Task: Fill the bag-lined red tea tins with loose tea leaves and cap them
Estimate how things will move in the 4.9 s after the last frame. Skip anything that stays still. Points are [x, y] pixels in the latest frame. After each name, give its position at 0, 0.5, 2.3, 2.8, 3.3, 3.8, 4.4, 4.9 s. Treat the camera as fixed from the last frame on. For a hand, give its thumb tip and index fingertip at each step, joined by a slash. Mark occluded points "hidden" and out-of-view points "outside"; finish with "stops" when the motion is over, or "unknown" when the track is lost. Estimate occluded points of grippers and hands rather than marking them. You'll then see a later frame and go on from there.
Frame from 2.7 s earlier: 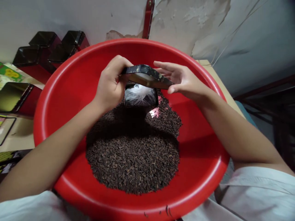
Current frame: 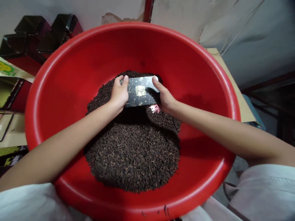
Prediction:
red tea tin with filled bag: [141, 103] [139, 103] outside [240, 81] [216, 83] [221, 70] [224, 62] [225, 61]
black gold-flecked tin lid: [141, 91] [140, 90] hidden outside [256, 73] [260, 59] [265, 46] [268, 44]
left hand: [130, 73]/[128, 78] [129, 72]/[125, 85] unknown
right hand: [153, 76]/[143, 84] [144, 83]/[145, 82] unknown

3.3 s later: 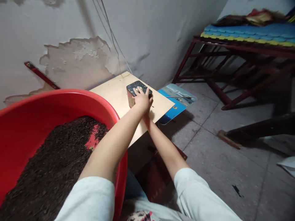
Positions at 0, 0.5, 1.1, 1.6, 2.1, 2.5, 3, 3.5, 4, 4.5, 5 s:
red tea tin with filled bag: [136, 98] [135, 88] [137, 82] [138, 80] [141, 82] [144, 78] [143, 81] stops
black gold-flecked tin lid: [139, 89] [139, 79] [140, 70] [141, 68] [141, 70] [140, 71] [138, 73] stops
left hand: [152, 98]/[147, 88] [143, 85]/[144, 78] [143, 75]/[145, 70] [144, 73]/[146, 68] [146, 119]/[145, 114] [143, 128]/[143, 128] [125, 124]/[130, 123] [95, 150]/[101, 146] [71, 163]/[78, 161] outside outside
right hand: [141, 98]/[146, 91] [146, 88]/[148, 82] [144, 79]/[148, 74] [144, 77]/[148, 72] [137, 82]/[150, 73] [129, 87]/[133, 78] unknown

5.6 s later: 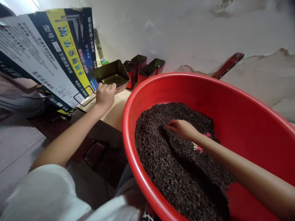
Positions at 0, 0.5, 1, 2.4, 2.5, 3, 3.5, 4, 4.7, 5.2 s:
red tea tin with gold interior: [113, 80] [111, 89] [131, 81] [193, 123] [193, 121] [192, 121] [189, 117] [190, 118] [206, 121] [213, 125]
black tin lid with gold underside: [111, 75] [111, 87] [138, 88] [224, 99] [213, 85] [166, 105] stops
translucent plastic liner bag: hidden hidden hidden [186, 124] [185, 125] [184, 124] hidden hidden [211, 109] [204, 118]
left hand: [114, 89]/[115, 92] [108, 100]/[112, 102] [134, 102]/[136, 101] [206, 96]/[197, 94] [196, 91]/[188, 88] [162, 110]/[162, 107] [182, 127]/[186, 128] [183, 126]/[186, 128] [208, 112]/[217, 86] [194, 141]/[211, 103]
right hand: [168, 127]/[169, 128] [157, 108]/[158, 111] [150, 92]/[149, 93] [204, 130]/[199, 123] [204, 129]/[199, 124] [202, 128]/[197, 124] [193, 132]/[187, 126] [197, 132]/[205, 116] [219, 119]/[217, 124] [224, 117]/[219, 119]

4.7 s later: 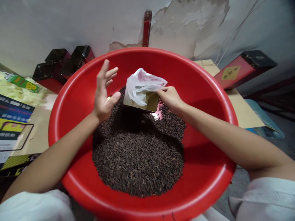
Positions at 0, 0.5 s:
translucent plastic liner bag: [142, 86] [138, 99]
left hand: [121, 100]/[114, 69] [141, 123]/[131, 83]

